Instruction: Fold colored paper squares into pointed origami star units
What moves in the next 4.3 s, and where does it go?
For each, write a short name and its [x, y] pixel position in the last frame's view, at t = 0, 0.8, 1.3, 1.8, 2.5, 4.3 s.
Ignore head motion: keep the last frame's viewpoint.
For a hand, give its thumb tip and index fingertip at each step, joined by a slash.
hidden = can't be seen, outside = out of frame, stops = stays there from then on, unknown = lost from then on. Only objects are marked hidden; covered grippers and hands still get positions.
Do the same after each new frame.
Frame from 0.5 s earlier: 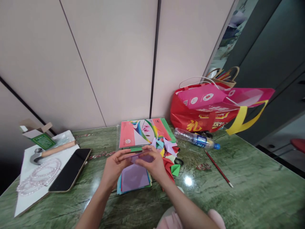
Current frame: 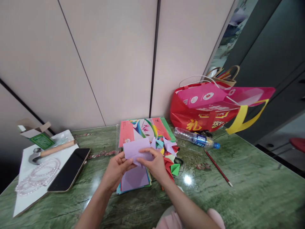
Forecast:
lavender paper square: [137, 150] [138, 152] [137, 153] [136, 155] [137, 149] [131, 159]
left hand: [136, 160]/[137, 151] [136, 160]/[139, 155] [135, 162]/[139, 156] [135, 166]/[139, 160] [137, 157]/[137, 161] unknown
right hand: [138, 159]/[140, 152] [137, 159]/[140, 154] [137, 160]/[139, 154] [137, 162]/[138, 156] [137, 160]/[151, 140] [124, 182]/[114, 168]

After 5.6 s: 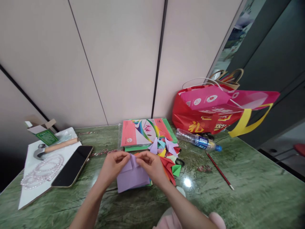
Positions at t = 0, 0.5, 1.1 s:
left hand: [132, 156]/[134, 157] [136, 159]/[136, 161] [138, 162]/[136, 162]

